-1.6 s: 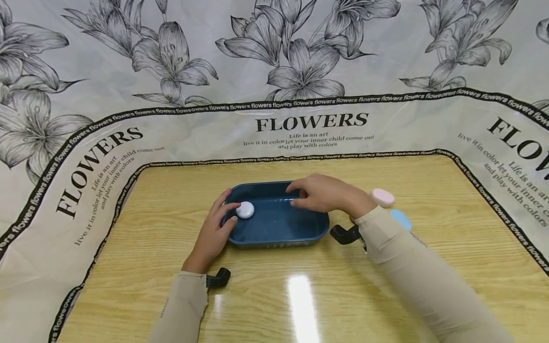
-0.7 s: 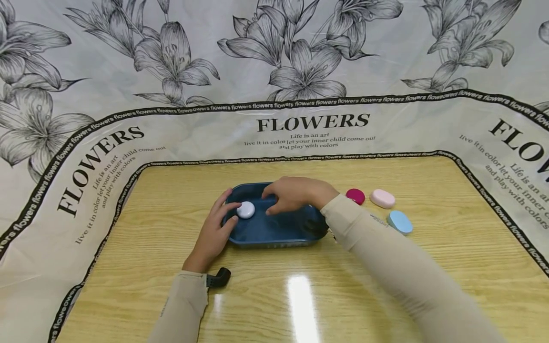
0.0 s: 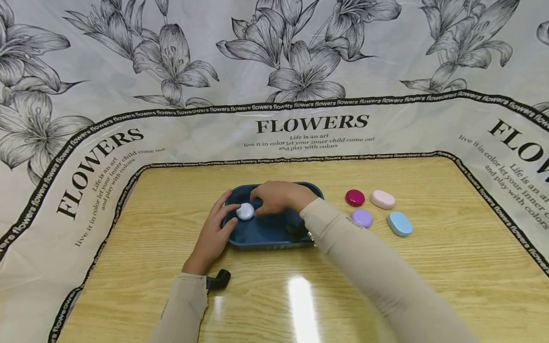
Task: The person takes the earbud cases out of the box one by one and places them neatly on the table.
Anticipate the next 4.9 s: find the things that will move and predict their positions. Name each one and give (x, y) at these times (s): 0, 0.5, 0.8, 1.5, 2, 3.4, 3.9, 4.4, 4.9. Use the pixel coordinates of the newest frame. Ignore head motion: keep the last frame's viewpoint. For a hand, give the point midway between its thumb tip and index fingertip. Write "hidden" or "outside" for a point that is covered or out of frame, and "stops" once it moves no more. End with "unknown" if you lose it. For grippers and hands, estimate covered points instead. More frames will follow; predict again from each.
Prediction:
white earbud case: (245, 212) (244, 211) (245, 211) (243, 211) (244, 211) (249, 207) (252, 205) (257, 202) (260, 202)

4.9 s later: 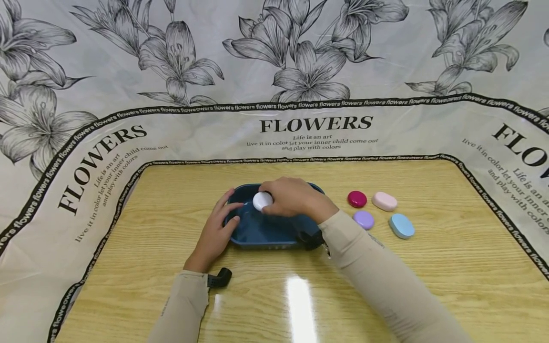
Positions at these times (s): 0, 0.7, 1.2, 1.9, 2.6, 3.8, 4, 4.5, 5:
white earbud case: (262, 201) (273, 200) (283, 199) (298, 201) (313, 202) (335, 211) (340, 214) (351, 225) (364, 240)
right hand: (268, 201) (280, 200) (289, 200) (303, 202) (319, 202) (341, 211) (346, 213) (356, 225) (367, 239)

